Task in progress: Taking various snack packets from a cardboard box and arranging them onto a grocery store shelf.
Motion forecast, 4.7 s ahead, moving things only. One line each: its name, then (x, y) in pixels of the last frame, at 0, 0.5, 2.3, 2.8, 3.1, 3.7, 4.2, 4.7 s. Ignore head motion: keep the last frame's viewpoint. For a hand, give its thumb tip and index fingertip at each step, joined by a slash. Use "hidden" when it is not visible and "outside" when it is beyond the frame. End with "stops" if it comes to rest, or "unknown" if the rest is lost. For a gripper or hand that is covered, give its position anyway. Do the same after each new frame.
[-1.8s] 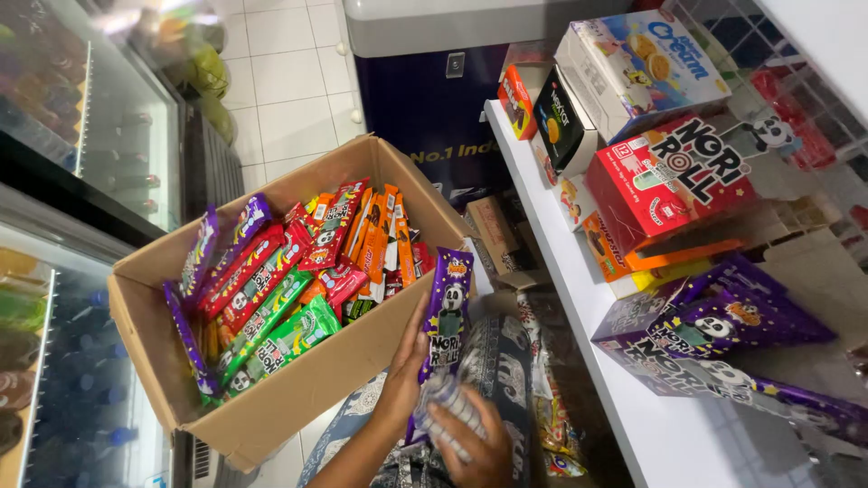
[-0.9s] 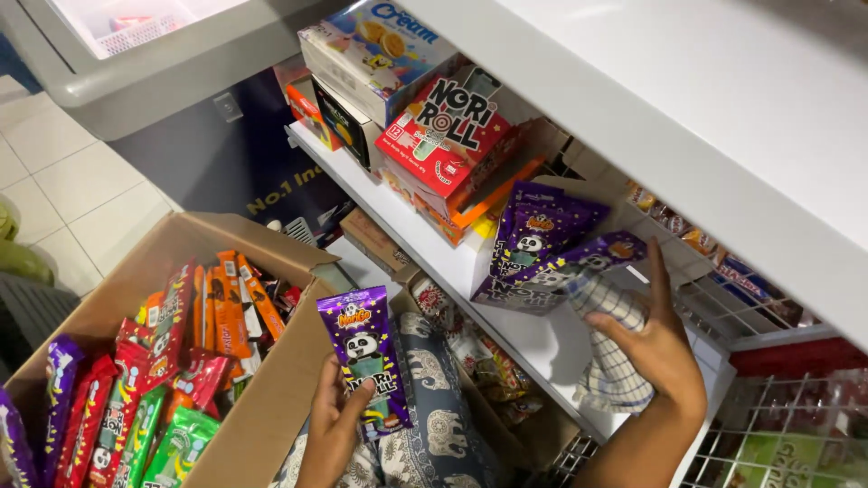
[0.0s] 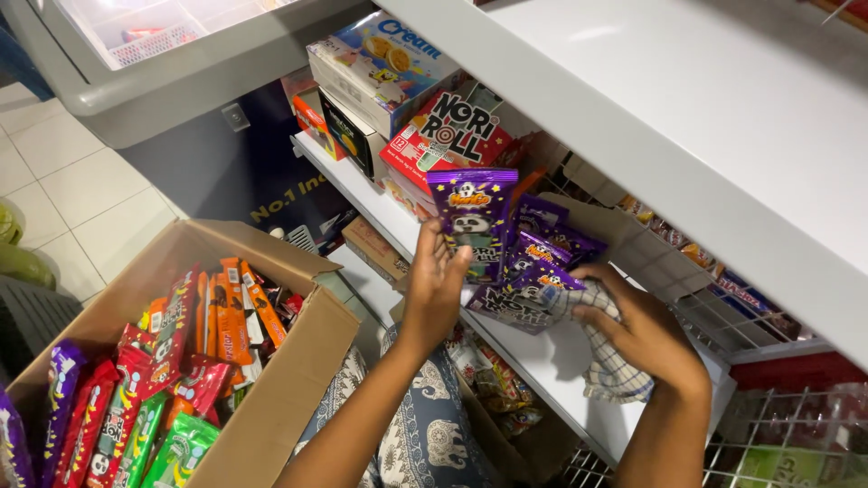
checkered cloth: (610, 350) (676, 356) (602, 371) (521, 391) (466, 404) (340, 434) (374, 394) (379, 350)
purple Nori Roll packet: (472, 228) (481, 223) (539, 278) stops
purple Nori Roll packet: (12, 441) (12, 441) (12, 441) (49, 417) outside (288, 449) (328, 420) (348, 423)
purple Nori Roll packet: (545, 281) (582, 276) (593, 284) stops
left hand: (470, 248)/(465, 225) (477, 238)/(471, 212) (473, 316)/(469, 271) (94, 434)/(39, 416) (2, 435)/outside (292, 402)/(300, 368) (341, 427)/(350, 381) (340, 416)/(349, 374)
right hand: (573, 313)/(572, 271) (640, 294)/(638, 280) (627, 352)/(656, 324) unknown

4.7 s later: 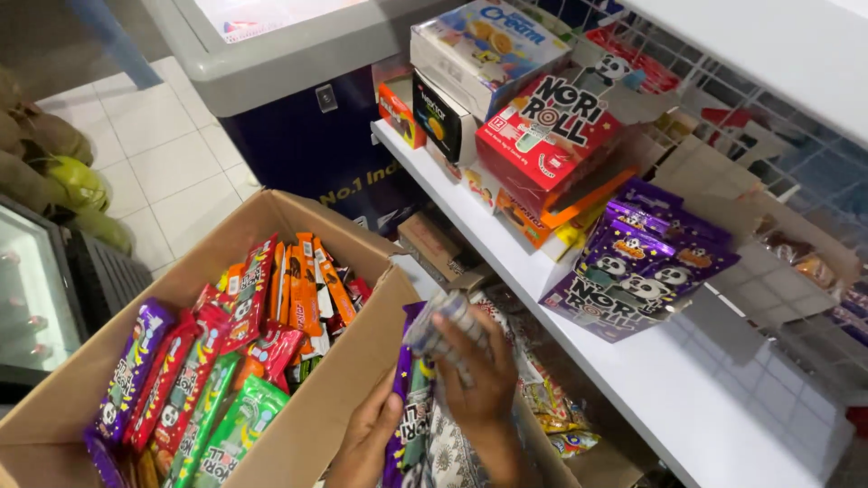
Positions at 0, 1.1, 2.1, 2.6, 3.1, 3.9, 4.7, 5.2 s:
checkered cloth: (445, 332) (403, 445) (400, 427) (437, 459) (407, 387) outside (468, 370) (437, 482)
purple Nori Roll packet: (411, 400) (366, 393) (343, 388) (342, 412) (356, 424) (346, 401) (352, 436) (351, 399)
left hand: (397, 397)/(405, 359) (348, 380)/(367, 350) (356, 378)/(357, 344) (340, 386)/(340, 346) (369, 403)/(385, 355) (355, 392)/(367, 340) (381, 427)/(410, 374) (322, 381)/(365, 344)
right hand: (437, 350)/(442, 316) (419, 456)/(388, 444) (415, 460)/(386, 432) (439, 484)/(427, 454) (404, 414)/(394, 378) outside (456, 367)/(464, 307) unknown

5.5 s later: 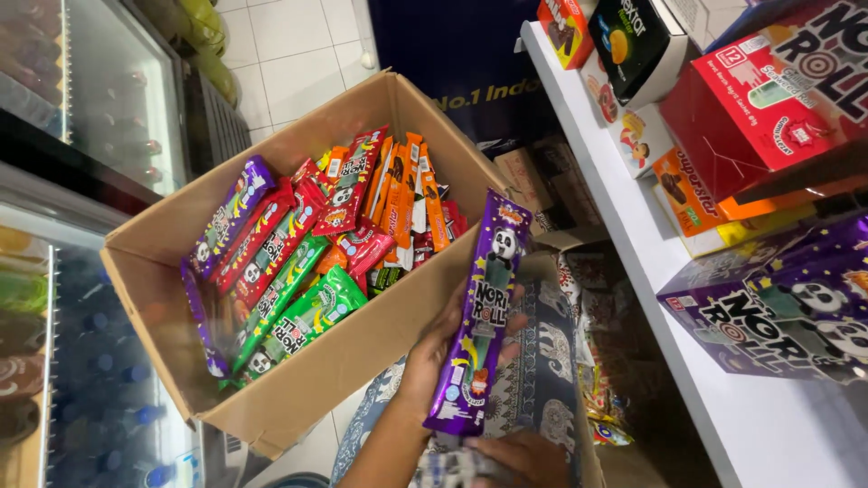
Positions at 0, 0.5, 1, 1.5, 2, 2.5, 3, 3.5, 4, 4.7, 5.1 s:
checkered cloth: (454, 468) (611, 303) (593, 334) (499, 385) (469, 431) (670, 415) (690, 460) (683, 455) (681, 456) (677, 455) (623, 398)
purple Nori Roll packet: (481, 314) (523, 348) (520, 348) (508, 319) (510, 313) (664, 271) outside (856, 281) outside outside hidden
left hand: (456, 309)/(482, 265) (496, 358)/(522, 322) (490, 376)/(513, 317) (467, 336)/(487, 299) (482, 331)/(494, 292) (636, 326)/(641, 296) (865, 260)/outside (809, 309)/(850, 233) outside outside (467, 302)/(464, 263)
right hand: outside/(463, 467) (593, 322)/(607, 288) (567, 343)/(571, 318) (506, 411)/(491, 380) (491, 439)/(476, 405) (668, 404)/(710, 388) (695, 449)/(738, 438) (681, 443)/(719, 429) (679, 444)/(721, 433) (680, 441)/(719, 432) (607, 410)/(630, 387)

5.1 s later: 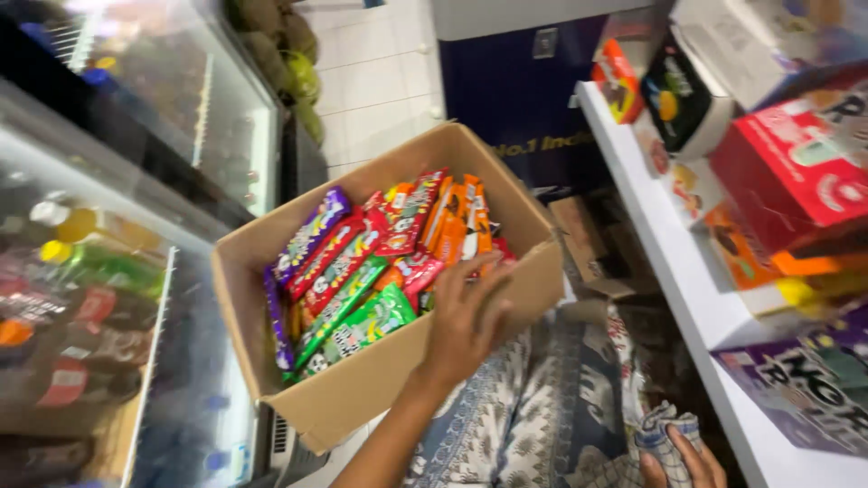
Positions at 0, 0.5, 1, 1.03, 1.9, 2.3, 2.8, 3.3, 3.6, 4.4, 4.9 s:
checkered cloth: (665, 441) (619, 397) (508, 390) (482, 395) (563, 303) (470, 413) (469, 423) (554, 346) (459, 453) (543, 376) (586, 337)
purple Nori Roll packet: (311, 236) (332, 215) (427, 297) (444, 319) (486, 378) (476, 333) (486, 343) (488, 368) (459, 334) (515, 335) (503, 375)
left hand: (504, 303)/(504, 265) (323, 233)/(315, 215) (427, 288)/(429, 246) (447, 306)/(450, 264) (482, 351)/(514, 332) (461, 313)/(491, 289) (476, 329)/(500, 309) (494, 344)/(520, 325) (448, 321)/(468, 278) (483, 377)/(514, 343) (506, 366)/(529, 341)
right hand: (645, 450)/(672, 430) (607, 417)/(624, 389) (510, 427)/(511, 396) (510, 427)/(511, 396) (557, 331)/(550, 298) (481, 413)/(465, 399) (478, 433)/(463, 413) (535, 371)/(538, 336) (460, 471)/(446, 448) (533, 380)/(539, 359) (559, 353)/(565, 323)

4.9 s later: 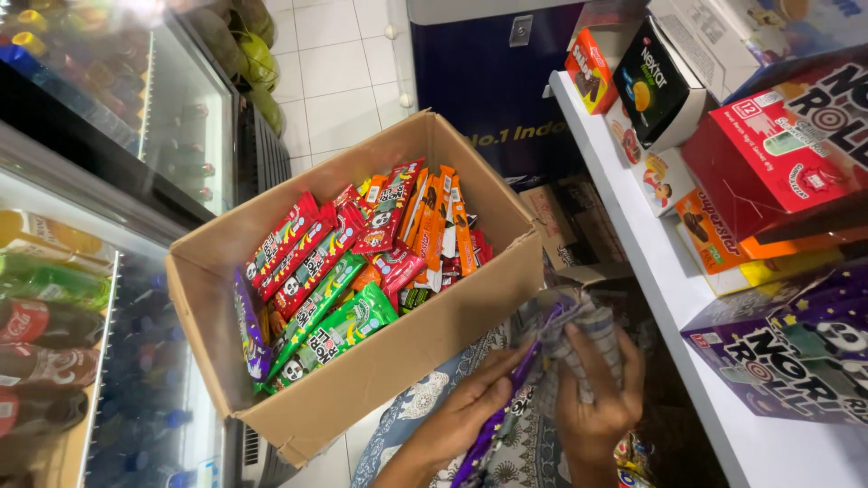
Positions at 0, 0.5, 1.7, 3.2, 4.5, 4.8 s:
checkered cloth: (586, 346) (520, 358) (517, 388) (578, 319) (474, 472) (570, 435)
purple Nori Roll packet: (509, 393) (488, 371) (493, 374) (498, 389) (404, 348) (470, 353)
left hand: (507, 381)/(525, 350) (469, 341)/(491, 319) (473, 355)/(503, 342) (498, 360)/(520, 341) (376, 372)/(361, 327) (294, 332)/(412, 292)
right hand: (558, 362)/(566, 333) (513, 380)/(508, 352) (518, 398)/(510, 370) (556, 330)/(564, 298) (497, 411)/(493, 389) (556, 381)/(553, 370)

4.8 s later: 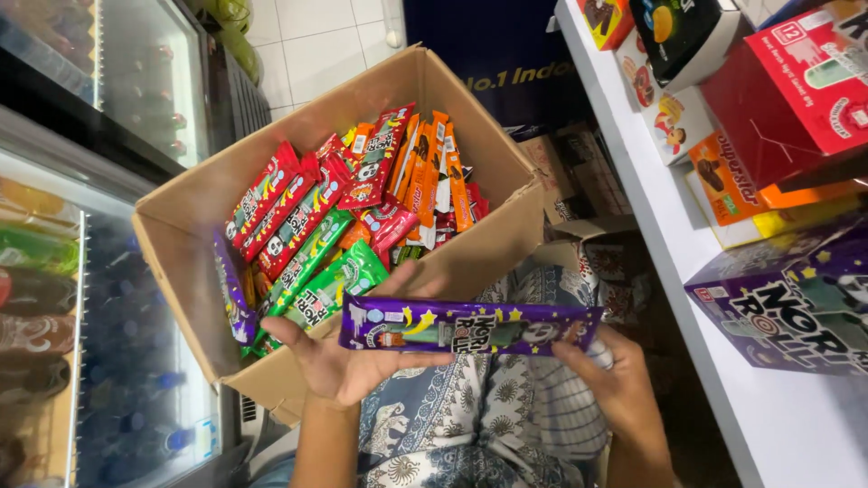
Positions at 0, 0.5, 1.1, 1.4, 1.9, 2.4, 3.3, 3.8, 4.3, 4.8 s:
checkered cloth: (570, 407) (539, 330) (535, 305) (565, 304) (598, 378) (561, 334) (560, 391) (622, 419) (631, 439) (638, 442)
purple Nori Roll packet: (468, 328) (489, 298) (484, 297) (470, 302) (537, 319) (504, 367) (487, 390) (607, 429) outside outside
left hand: (272, 313)/(404, 266) (425, 319)/(451, 281) (396, 341)/(433, 289) (367, 328)/(415, 287) (377, 295)/(386, 258) (481, 375)/(507, 323) (471, 389)/(501, 368) (603, 444)/(642, 413) outside outside
right hand: (557, 352)/(554, 341) (537, 326)/(549, 298) (519, 326)/(531, 291) (550, 308)/(563, 281) (621, 379)/(632, 366) (531, 353)/(550, 328) (581, 358)/(602, 331) (656, 381)/(656, 349) (681, 417)/(692, 399) (689, 429)/(700, 413)

